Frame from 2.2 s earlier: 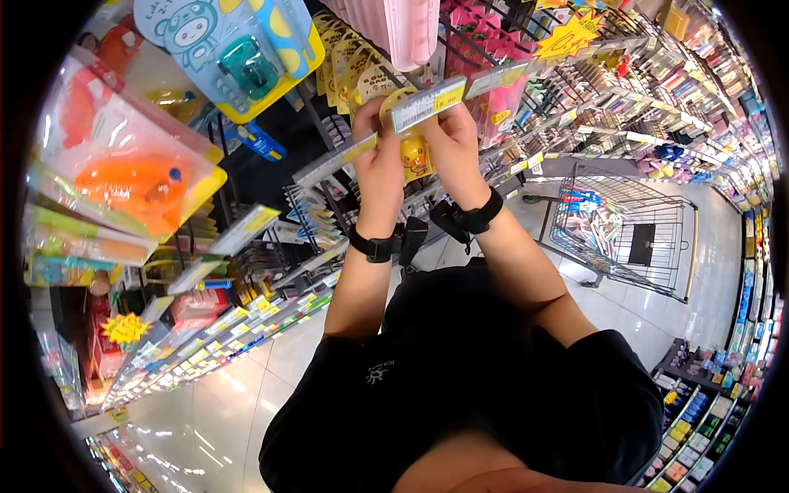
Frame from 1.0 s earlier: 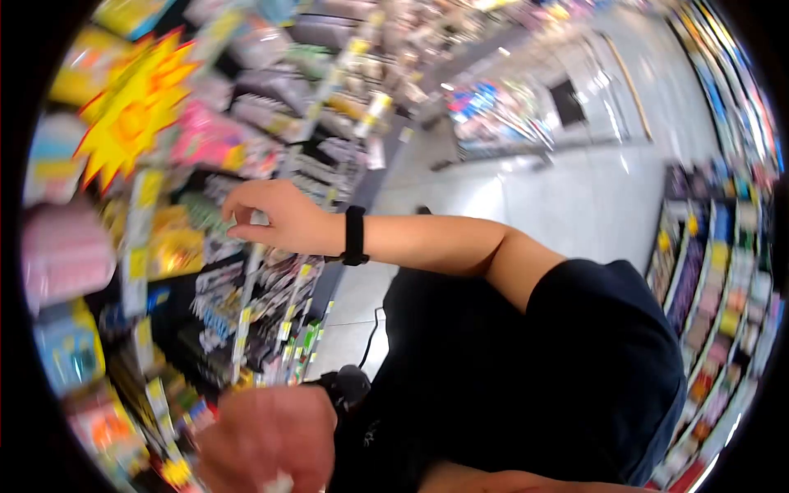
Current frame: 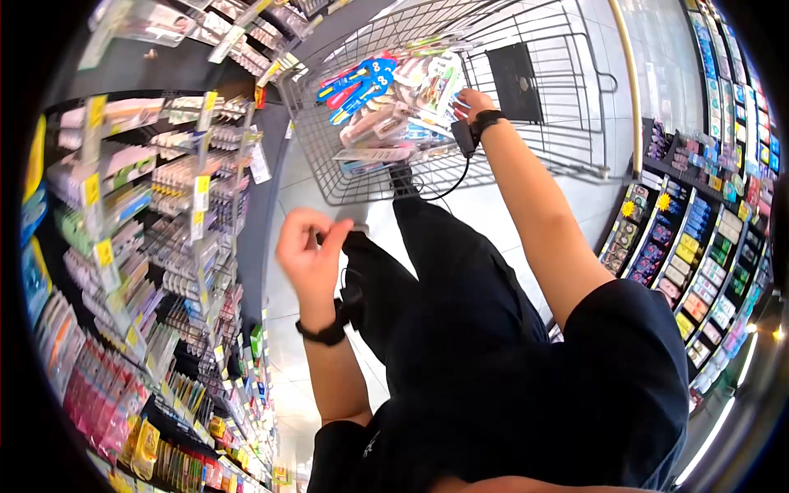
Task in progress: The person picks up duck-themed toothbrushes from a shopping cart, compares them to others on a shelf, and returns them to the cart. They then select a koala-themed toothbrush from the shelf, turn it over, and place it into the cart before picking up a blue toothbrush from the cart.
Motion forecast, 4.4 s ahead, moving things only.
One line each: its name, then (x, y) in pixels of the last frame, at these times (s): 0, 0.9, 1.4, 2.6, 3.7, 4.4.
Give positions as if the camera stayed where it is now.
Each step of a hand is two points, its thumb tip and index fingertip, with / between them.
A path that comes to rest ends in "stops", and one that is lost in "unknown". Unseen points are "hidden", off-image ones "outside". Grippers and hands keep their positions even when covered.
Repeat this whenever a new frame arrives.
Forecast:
white and green koala toothbrush pack: hidden (442, 100) (432, 89) (380, 465) (467, 456) (449, 478)
left hand: (346, 226)/(324, 231) (341, 170)/(327, 163) (341, 175)/(327, 168) (387, 467)/(388, 460) (472, 457)/(473, 450) (448, 481)/(449, 473)
right hand: (459, 88)/(458, 87) (425, 96)/(446, 92) (426, 92)/(426, 88) (396, 470)/(388, 463) (479, 458)/(469, 455) (460, 480)/(453, 476)

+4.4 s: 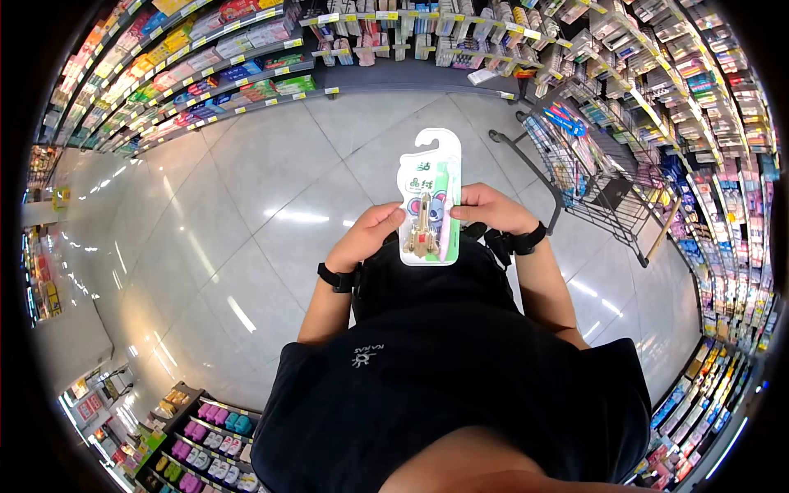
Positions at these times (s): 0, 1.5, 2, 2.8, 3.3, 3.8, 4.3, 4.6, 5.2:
white and green koala toothbrush pack: (429, 200) (384, 207) (379, 220) (514, 195) (620, 177) (618, 140) (609, 74) (589, 35) outside
left hand: (406, 208)/(422, 207) (384, 247)/(372, 224) (378, 258)/(374, 225) (505, 222)/(499, 199) (605, 195)/(604, 176) (609, 162)/(605, 153) (604, 88)/(601, 85) (578, 46)/(572, 39) (542, 16)/(535, 13)
right hand: (454, 210)/(437, 205) (393, 248)/(381, 231) (387, 254)/(372, 243) (511, 228)/(501, 217) (625, 189)/(620, 177) (628, 147)/(621, 140) (608, 84)/(600, 68) (585, 41)/(581, 32) (546, 5)/(539, 4)

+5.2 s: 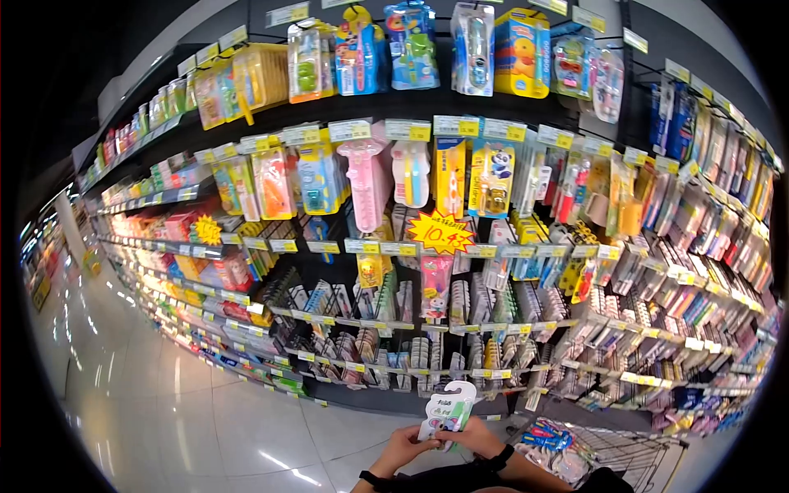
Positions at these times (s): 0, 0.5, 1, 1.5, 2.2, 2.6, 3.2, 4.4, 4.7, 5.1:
white and green koala toothbrush pack: (448, 414) (462, 422) (457, 431) (416, 449) outside outside outside outside outside outside
left hand: (437, 440)/(436, 431) (455, 448)/(446, 438) (449, 449)/(453, 447) (415, 486)/(422, 480) outside outside outside outside outside outside
right hand: (440, 431)/(437, 425) (454, 440)/(447, 426) (454, 458)/(446, 452) (415, 482)/(409, 473) outside outside outside outside outside outside

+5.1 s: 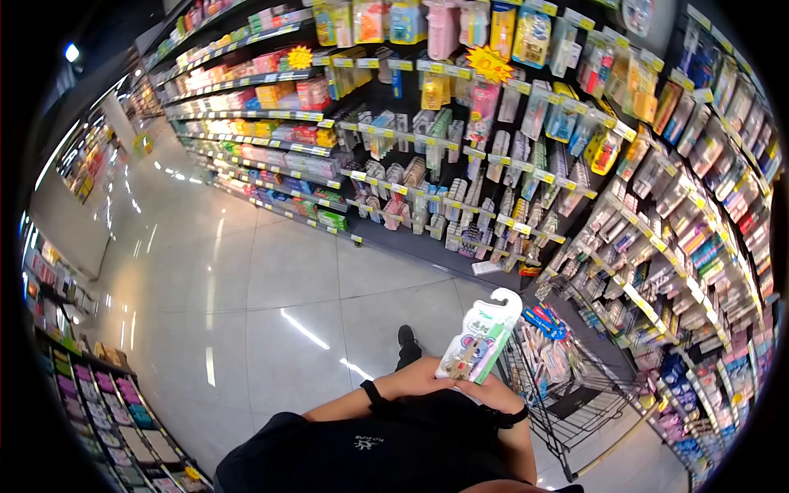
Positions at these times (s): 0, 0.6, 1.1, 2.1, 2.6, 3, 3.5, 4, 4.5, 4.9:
white and green koala toothbrush pack: (481, 339) (500, 342) (500, 337) (485, 321) (490, 328) (480, 323) (475, 258) (506, 209) (575, 231) (602, 281)
left hand: (453, 382)/(460, 372) (471, 380)/(477, 371) (478, 378)/(484, 368) (471, 351)/(478, 343) (476, 357)/(482, 348) (465, 352)/(475, 331) (458, 283)/(465, 266) (488, 232)/(499, 220) (562, 264)/(567, 254) (586, 317)/(589, 305)
right hand: (459, 381)/(452, 367) (478, 378)/(482, 356) (492, 365)/(498, 347) (485, 348)/(488, 335) (490, 353)/(490, 343) (482, 345)/(480, 332) (476, 278)/(479, 261) (495, 219)/(517, 206) (564, 245)/(583, 235) (601, 306)/(612, 291)

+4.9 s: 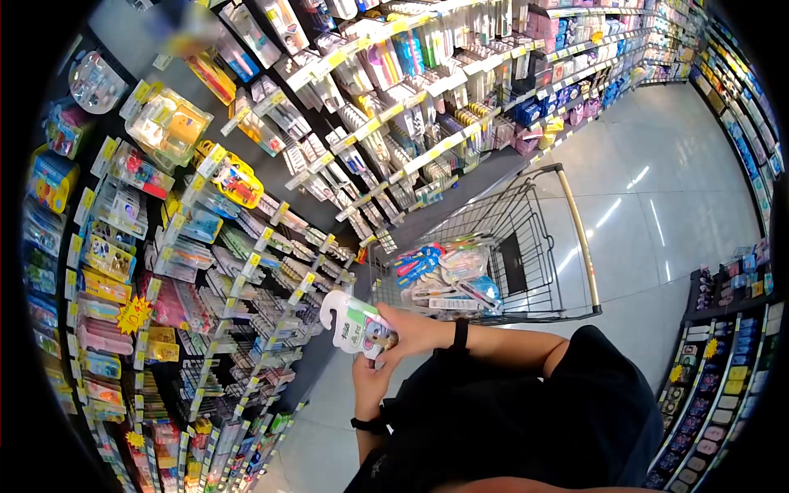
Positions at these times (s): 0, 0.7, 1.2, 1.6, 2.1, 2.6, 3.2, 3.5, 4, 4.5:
white and green koala toothbrush pack: (359, 327) (506, 413) (562, 420) (646, 353) (621, 393) (512, 478) outside (354, 478) (267, 473) (220, 466)
left hand: (396, 354)/(386, 340) (523, 435)/(521, 424) (581, 430)/(577, 421) (648, 382)/(640, 364) (627, 407)/(618, 393) (532, 486)/(532, 475) outside outside/(388, 484) (287, 482)/(280, 470) (237, 480)/(226, 471)
right hand: (384, 358)/(375, 318) (520, 447)/(524, 409) (582, 440)/(581, 407) (659, 385)/(646, 353) (641, 414)/(628, 376) outside/(506, 473) outside (382, 492)/(357, 473) (276, 471)/(259, 460) unknown

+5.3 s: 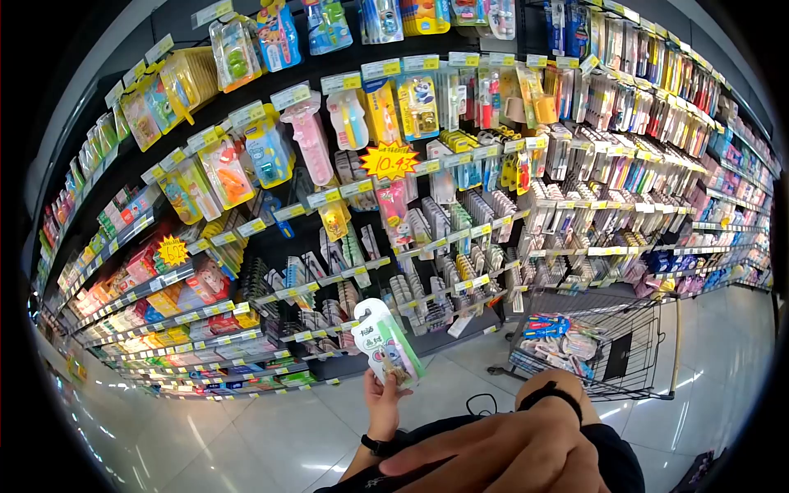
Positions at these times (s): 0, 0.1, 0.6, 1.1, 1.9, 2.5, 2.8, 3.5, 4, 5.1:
white and green koala toothbrush pack: (386, 344) (406, 343) (487, 340) (499, 349) (406, 346) (366, 286) (370, 236) (352, 195) hidden hidden
left hand: (392, 373)/(387, 364) (411, 373)/(406, 366) (488, 368)/(481, 360) (496, 376)/(488, 367) (415, 381)/(402, 362) (367, 317)/(364, 304) (365, 264)/(361, 255) (354, 221)/(348, 214) (360, 213)/(361, 208) (371, 239)/(372, 236)
right hand: outside outside/(631, 486) (574, 312)/(565, 318) (515, 357)/(502, 353) (416, 341)/(411, 330) (368, 258)/(368, 253) (371, 212)/(374, 206) (351, 192)/(364, 169) (352, 183)/(357, 160) (437, 236)/(430, 229)

